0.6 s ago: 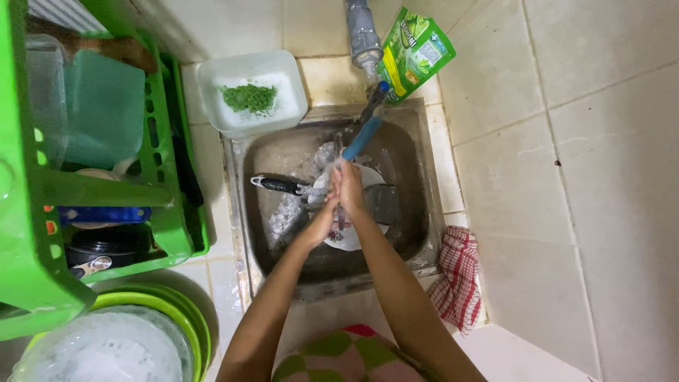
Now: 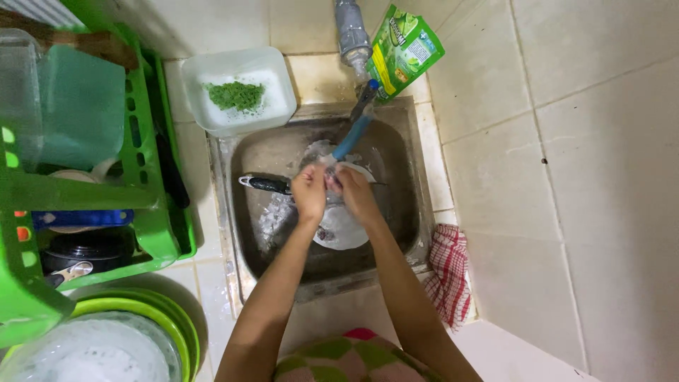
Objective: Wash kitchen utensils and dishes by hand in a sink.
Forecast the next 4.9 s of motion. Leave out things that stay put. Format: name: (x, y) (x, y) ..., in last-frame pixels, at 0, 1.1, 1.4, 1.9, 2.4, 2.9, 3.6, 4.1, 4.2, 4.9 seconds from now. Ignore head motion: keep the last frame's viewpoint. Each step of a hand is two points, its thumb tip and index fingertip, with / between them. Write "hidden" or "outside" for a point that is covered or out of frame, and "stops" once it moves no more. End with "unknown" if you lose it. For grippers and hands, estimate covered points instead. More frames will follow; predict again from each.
metal fork: (342, 181) (343, 183) (330, 170) (304, 165) (339, 183) (321, 185) (319, 178) (324, 175) stops
left hand: (323, 161)/(330, 172) (321, 158)/(330, 167) (304, 164)/(328, 177) (278, 160)/(297, 150) (322, 168)/(333, 194) (322, 177)/(328, 181) (314, 177)/(323, 195) (323, 190)/(325, 183) (326, 195)/(327, 191) (327, 186)/(333, 190)
right hand: (339, 168)/(332, 179) (338, 170)/(332, 179) (311, 152)/(319, 152) (332, 148)/(343, 168) (339, 170)/(334, 164) (325, 158)/(316, 161) (318, 154)/(313, 148) (325, 151)/(317, 163) (328, 147)/(323, 169) (334, 153)/(326, 160)

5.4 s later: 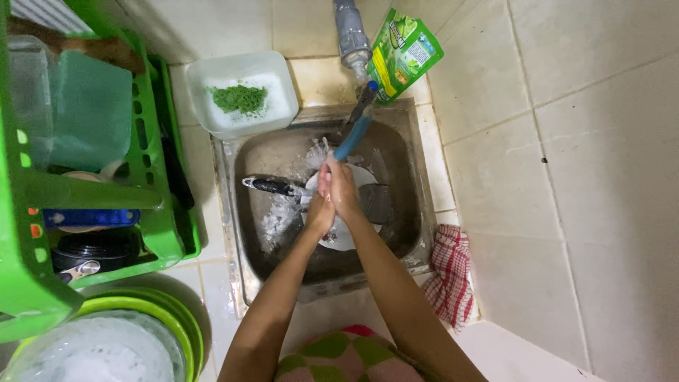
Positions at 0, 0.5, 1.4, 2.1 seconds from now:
left hand: (324, 173)/(326, 173) (317, 181)/(322, 188) (312, 184)/(323, 206) (319, 178)/(330, 183)
right hand: (327, 157)/(320, 172) (325, 154)/(312, 152) (317, 157)/(303, 153) (327, 166)/(320, 161)

